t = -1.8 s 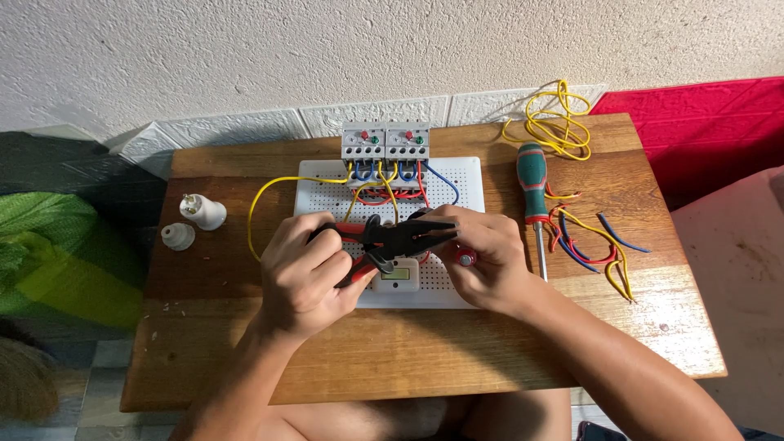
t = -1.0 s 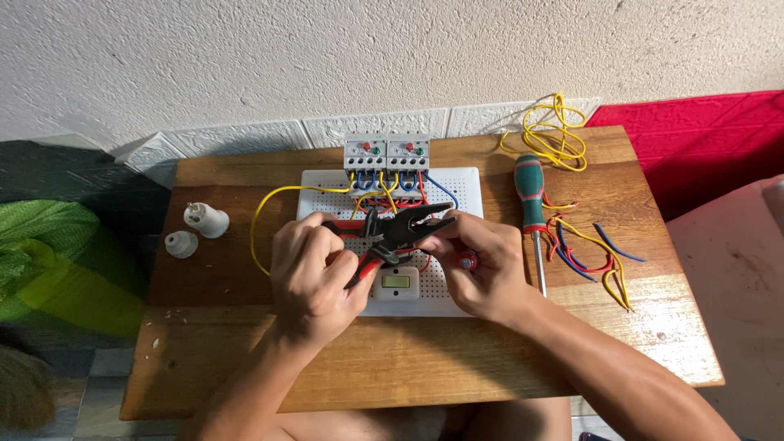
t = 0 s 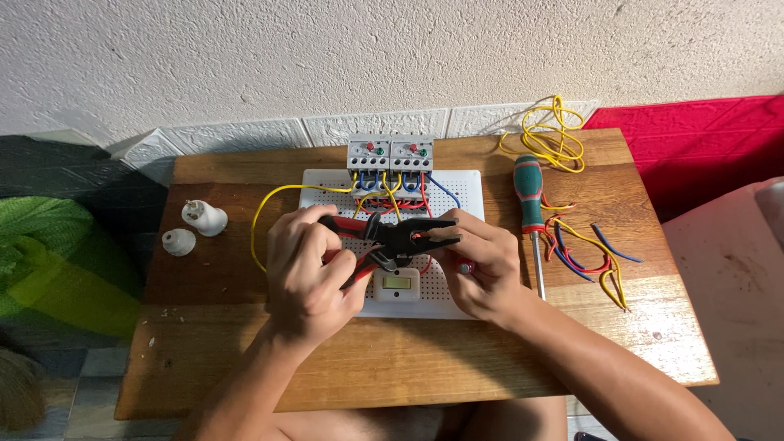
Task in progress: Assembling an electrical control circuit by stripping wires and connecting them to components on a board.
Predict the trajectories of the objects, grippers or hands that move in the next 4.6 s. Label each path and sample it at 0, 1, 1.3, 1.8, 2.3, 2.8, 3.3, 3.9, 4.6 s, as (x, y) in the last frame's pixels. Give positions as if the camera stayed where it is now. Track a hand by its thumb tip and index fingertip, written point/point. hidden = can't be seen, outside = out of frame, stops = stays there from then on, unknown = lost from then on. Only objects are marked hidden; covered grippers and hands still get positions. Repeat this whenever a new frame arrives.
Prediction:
small clear tester screwdriver with red cap: (464, 266) (475, 267) (474, 268) (472, 268) (476, 270) (482, 271) (484, 270) (483, 267) (476, 262)
left hand: (362, 246)/(344, 273) (376, 250)/(352, 274) (374, 249)/(345, 276) (370, 249)/(343, 275) (360, 252)/(342, 277) (377, 252)/(347, 276) (375, 249)/(349, 283) (380, 253)/(349, 281) (388, 253)/(350, 277)
right hand: (429, 236)/(421, 249) (430, 236)/(427, 253) (432, 237)/(425, 246) (434, 242)/(423, 250) (433, 240)/(419, 257) (431, 240)/(448, 263) (439, 241)/(458, 266) (436, 244)/(450, 268) (432, 234)/(429, 255)

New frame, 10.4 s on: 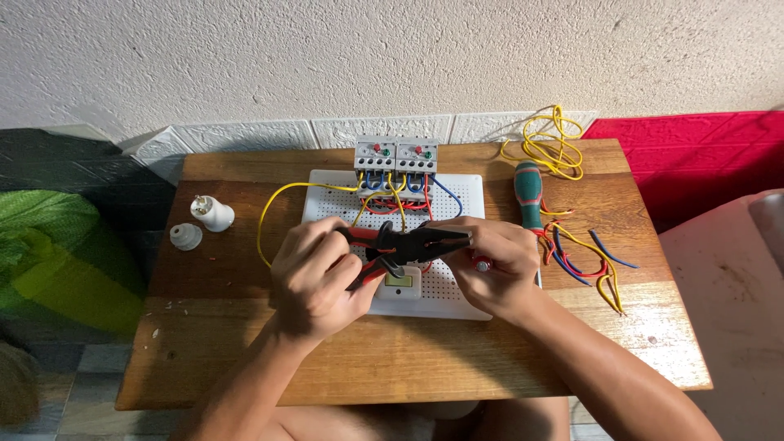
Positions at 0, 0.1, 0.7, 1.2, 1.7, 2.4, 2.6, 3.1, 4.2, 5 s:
red and black pliers: (394, 246) (394, 244) (389, 244) (391, 234) (314, 190) (225, 273) (239, 282) (278, 282) (254, 274) (254, 274)
small clear tester screwdriver with red cap: (481, 263) (479, 264) (476, 266) (479, 259) (481, 249) (472, 280) hidden hidden (452, 264) (458, 259)
short red wire: hidden hidden hidden (431, 243) (433, 219) hidden hidden hidden (401, 239) (413, 232)
left hand: (381, 255)/(353, 277) (378, 249)/(348, 276) (374, 252)/(351, 276) (366, 242)/(344, 275) (317, 210)/(288, 252) (239, 319)/(206, 345) (259, 321)/(230, 343) (313, 293)/(301, 297) (392, 235)/(388, 252) (372, 222)/(385, 235)
right hand: (433, 235)/(436, 254) (432, 238)/(432, 259) (434, 243)/(429, 255) (437, 233)/(433, 250) (434, 222)/(424, 220) (432, 265)/(422, 270) (428, 262)/(419, 264) (421, 268)/(420, 275) (411, 234)/(399, 238) (416, 233)/(410, 232)

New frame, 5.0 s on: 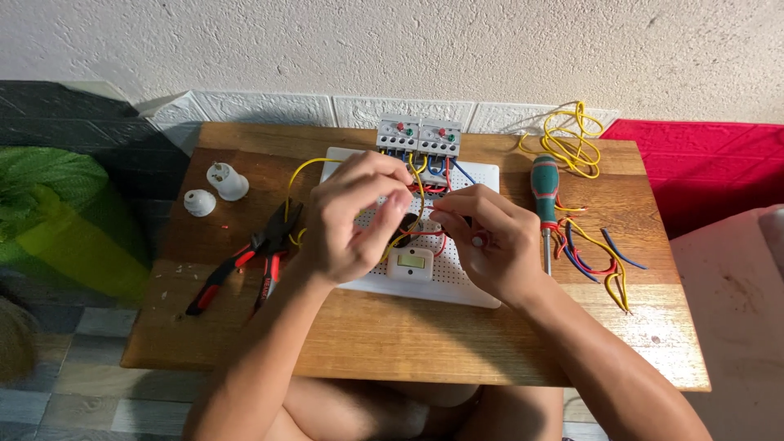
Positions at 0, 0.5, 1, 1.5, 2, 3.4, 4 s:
small clear tester screwdriver with red cap: (479, 239) (480, 247) (479, 246) (496, 241) (483, 238) (471, 250) (488, 237)
left hand: (400, 193)/(410, 208) (420, 208)/(412, 229) (418, 210)/(413, 229) (416, 215)/(414, 228) (421, 214)/(410, 213) (412, 226)/(415, 235) (387, 199)/(419, 204)

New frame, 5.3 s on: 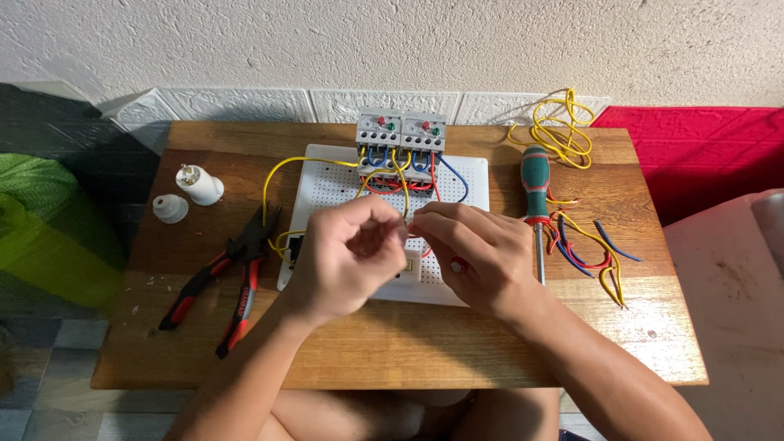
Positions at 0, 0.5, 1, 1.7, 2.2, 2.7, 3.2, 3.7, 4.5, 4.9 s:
small clear tester screwdriver with red cap: (458, 265) (450, 260) (462, 255) (457, 264) (456, 270) (463, 261) (493, 231) (496, 226) (514, 222) (452, 261)
black cylindrical plug socket: (403, 225) (403, 225) (403, 225) (403, 225) (403, 225) (403, 225) (403, 225) (395, 235) (283, 210) (286, 217)
short red wire: (410, 228) (402, 230) (405, 232) (412, 228) (410, 228) (418, 221) (445, 197) (444, 196) (398, 211) (398, 211)
left hand: (405, 234)/(406, 247) (399, 231)/(401, 241) (400, 233)/(409, 243) (404, 227)/(410, 231) (405, 225)/(406, 236) (411, 241)/(417, 238) (353, 239)/(388, 214) (370, 244)/(402, 218) (338, 196)/(343, 164) (346, 202)/(350, 170)
right hand: (421, 221)/(408, 225) (426, 231)/(401, 234) (419, 232)/(406, 237) (424, 233)/(411, 234) (425, 234)/(411, 237) (430, 223)/(422, 227) (452, 200)/(449, 194) (444, 202)/(441, 195) (428, 207)/(437, 200) (415, 335)/(415, 274)

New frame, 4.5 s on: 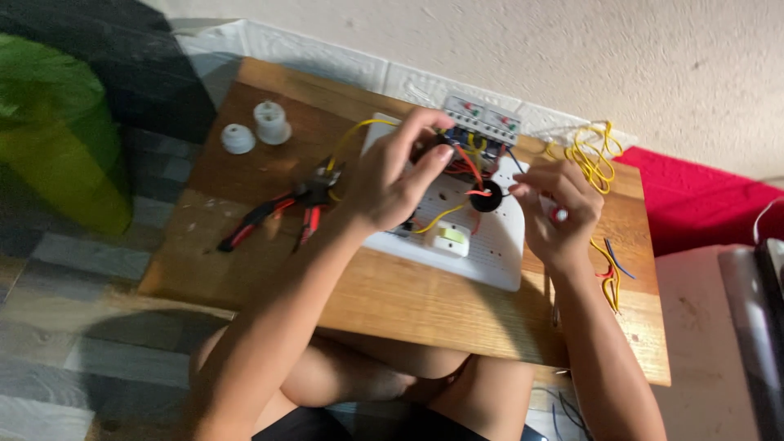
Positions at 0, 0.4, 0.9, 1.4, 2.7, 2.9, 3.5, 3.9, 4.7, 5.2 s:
green-handled screwdriver: (585, 208) (585, 208) (562, 211) (664, 182) (622, 152) (627, 152) (622, 150) (649, 155) (539, 201) (580, 201)
small clear tester screwdriver with red cap: (557, 213) (488, 239) stops
black cylindrical plug socket: (434, 148) (428, 155) (453, 173) (460, 168) (482, 160) (488, 159) (496, 150) (506, 175) (489, 177) (484, 177)
left hand: (446, 152)/(451, 125) (453, 159)/(457, 132) (467, 178)/(468, 149) (461, 174)/(467, 158) (459, 172)/(469, 169) (463, 170)/(473, 166) (468, 159)/(473, 156) (473, 198)/(487, 179) (466, 201)/(490, 167) (465, 202)/(488, 171)
right hand: (509, 182)/(513, 178) (463, 292)/(473, 239) (537, 184)/(585, 178) (714, 153)/(765, 103) (707, 142)/(743, 125) (710, 143)/(746, 127) (706, 141)/(743, 129) (742, 139)/(773, 131) (534, 160)/(563, 132) (551, 180)/(553, 159)

